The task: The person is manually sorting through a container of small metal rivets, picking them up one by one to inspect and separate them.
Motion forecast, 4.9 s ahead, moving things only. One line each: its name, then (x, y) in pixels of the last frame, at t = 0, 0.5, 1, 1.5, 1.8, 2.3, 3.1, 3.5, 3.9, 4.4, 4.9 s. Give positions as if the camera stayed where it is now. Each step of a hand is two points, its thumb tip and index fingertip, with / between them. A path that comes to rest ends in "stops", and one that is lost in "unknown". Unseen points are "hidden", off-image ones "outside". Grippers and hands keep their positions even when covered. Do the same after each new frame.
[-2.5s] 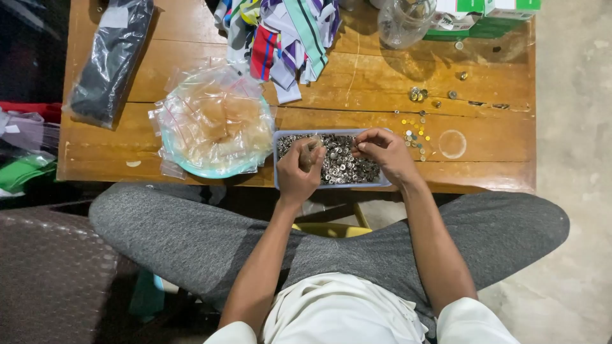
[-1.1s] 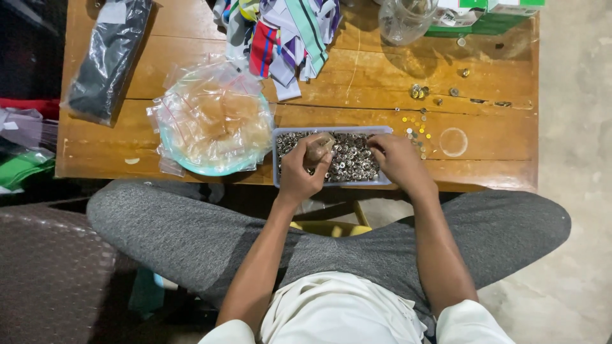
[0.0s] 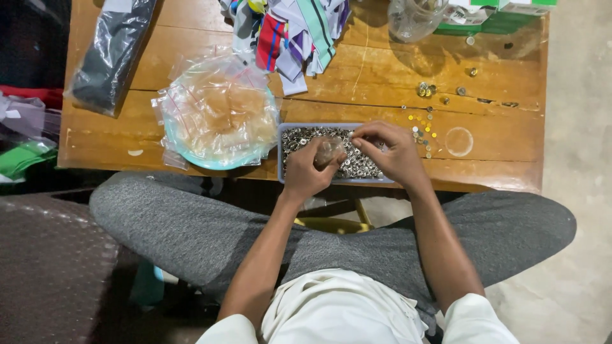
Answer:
small clear plastic jar: (329, 151) (320, 151) (317, 146) (314, 149) (315, 148) (316, 148) (316, 144) (315, 140) (315, 138) (320, 140) (311, 135)
left hand: (347, 157)/(336, 145) (333, 148)/(329, 142) (326, 143)/(320, 143) (322, 141)/(318, 141) (329, 143)/(319, 145) (330, 144)/(319, 146) (336, 149)/(318, 138) (327, 143)/(317, 130) (328, 141)/(318, 130) (335, 148)/(321, 126) (325, 142)/(311, 122)
right hand: (354, 142)/(352, 135) (379, 129)/(376, 121) (358, 156)/(355, 144) (355, 156)/(345, 139) (352, 155)/(348, 140) (359, 153)/(352, 138) (363, 149)/(359, 137) (378, 144)/(367, 132) (380, 156)/(372, 140) (357, 175)/(360, 152) (358, 163)/(357, 147)

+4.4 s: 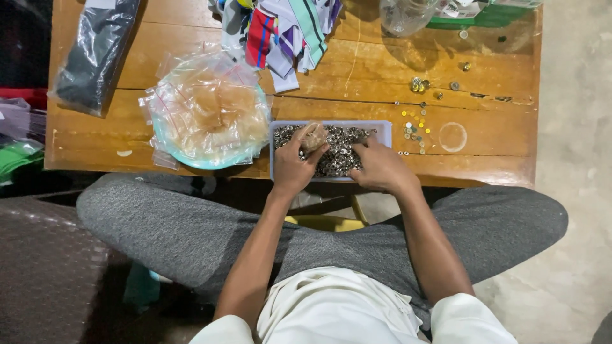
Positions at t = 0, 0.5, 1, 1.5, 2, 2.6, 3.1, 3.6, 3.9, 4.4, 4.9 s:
small clear plastic jar: (312, 139) (303, 133) (294, 132) (296, 135) (296, 135) (319, 147) (300, 142) (328, 149) (306, 141) (308, 147) (312, 145)
left hand: (327, 146)/(313, 124) (317, 140)/(302, 120) (302, 137)/(294, 122) (309, 139)/(299, 127) (306, 135)/(300, 124) (331, 153)/(320, 136) (313, 137)/(309, 130) (339, 159)/(332, 141) (319, 140)/(318, 131) (320, 142)/(318, 136) (322, 147)/(323, 137)
right hand: (350, 173)/(353, 149) (352, 160)/(350, 145) (329, 159)/(322, 136) (354, 150)/(344, 138) (332, 152)/(331, 142) (340, 139)/(343, 131) (332, 154)/(330, 148) (340, 145)/(342, 136) (331, 150)/(331, 143) (339, 147)/(343, 143) (353, 139)/(349, 137)

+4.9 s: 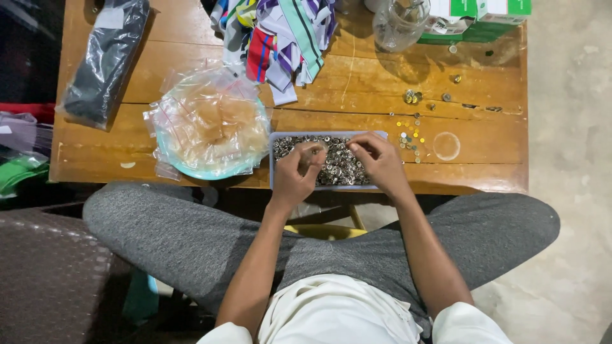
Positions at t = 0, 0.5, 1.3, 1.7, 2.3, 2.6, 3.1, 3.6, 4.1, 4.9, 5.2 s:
small clear plastic jar: (312, 156) (301, 152) (299, 155) (300, 155) (302, 154) (302, 155) (338, 162) (335, 169) (314, 153) (311, 150) (307, 153)
left hand: (322, 157)/(322, 148) (315, 147)/(305, 141) (310, 145)/(305, 140) (310, 146)/(307, 140) (310, 147)/(310, 145) (310, 149)/(310, 146) (350, 166)/(344, 157) (341, 177)/(350, 157) (327, 168)/(318, 144) (326, 156)/(316, 142) (321, 154)/(313, 146)
right hand: (351, 150)/(347, 148) (345, 163)/(340, 154) (337, 159)/(334, 157) (336, 181)/(333, 170) (335, 177)/(333, 168) (339, 176)/(337, 169) (356, 159)/(352, 150) (351, 168)/(337, 163) (349, 169)/(347, 156) (344, 166)/(340, 156) (342, 166)/(339, 155)

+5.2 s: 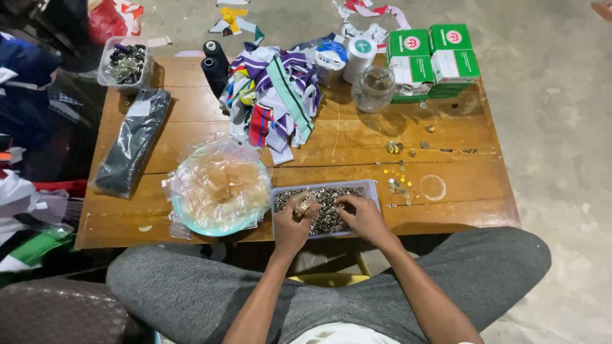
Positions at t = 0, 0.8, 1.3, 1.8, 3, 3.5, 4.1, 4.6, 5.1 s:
small clear plastic jar: (303, 204) (301, 209) (300, 207) (300, 208) (301, 208) (302, 207) (301, 208) (305, 208) (320, 212)
left hand: (315, 205)/(308, 198) (315, 207)/(310, 204) (313, 203)/(307, 201) (314, 204)/(309, 203) (315, 203)/(309, 204) (315, 204)/(310, 204) (314, 204)/(309, 204) (320, 205)/(313, 205) (333, 217)/(324, 208)
right hand: (337, 214)/(333, 204) (338, 204)/(332, 201) (345, 200)/(333, 193) (337, 204)/(334, 194) (340, 198)/(334, 195) (338, 200)/(334, 194) (333, 209)/(332, 199) (334, 208)/(328, 201) (331, 205)/(323, 198)

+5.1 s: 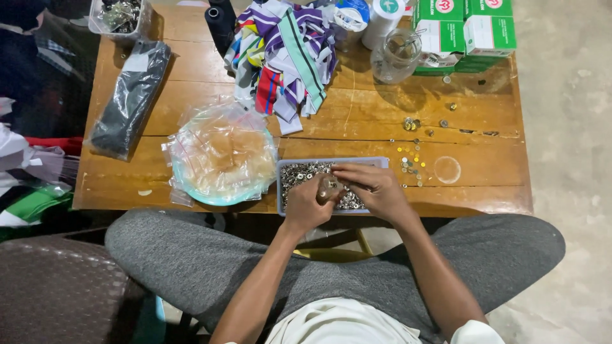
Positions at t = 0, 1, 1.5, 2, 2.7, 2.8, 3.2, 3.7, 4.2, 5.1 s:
small clear plastic jar: (329, 188) (305, 179) (303, 179) (308, 182) (307, 182) (310, 183) (310, 183) (310, 185) (310, 185) (331, 195)
left hand: (342, 194)/(333, 184) (324, 175)/(312, 176) (321, 175)/(311, 175) (325, 178)/(315, 178) (323, 177)/(315, 179) (327, 178)/(316, 179) (329, 181)/(318, 180) (328, 181)/(317, 183) (327, 180)/(316, 182) (352, 206)/(339, 188)
right hand: (342, 182)/(334, 174) (336, 195)/(334, 184) (336, 191)/(336, 185) (349, 185)/(351, 177) (357, 183)/(356, 178) (352, 185)/(351, 179) (349, 189)/(350, 184) (345, 187)/(345, 182) (356, 178)/(352, 175) (354, 177)/(350, 177)

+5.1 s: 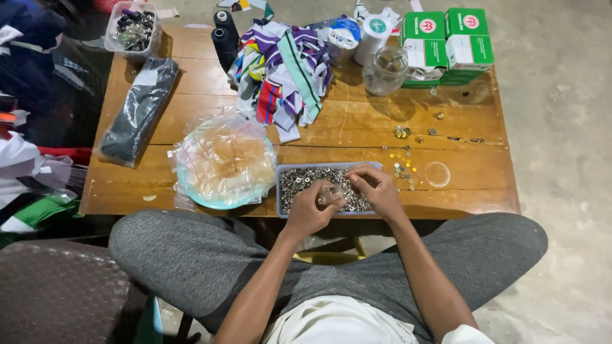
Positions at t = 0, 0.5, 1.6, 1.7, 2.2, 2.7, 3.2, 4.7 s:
small clear plastic jar: (329, 195) (322, 179) (322, 175) (325, 177) (323, 181) (320, 177) (303, 177) (302, 175)
left hand: (348, 204)/(336, 188) (331, 188)/(325, 167) (331, 182)/(329, 171) (334, 184)/(326, 177) (335, 182)/(330, 176) (336, 182)/(326, 171) (317, 178)/(308, 173) (311, 174)/(307, 172)
right hand: (350, 178)/(346, 178) (341, 193)/(338, 177) (347, 189)/(341, 182) (346, 188)/(341, 181) (346, 187)/(348, 185) (327, 203)/(322, 179) (341, 183)/(338, 177) (342, 185)/(337, 174)

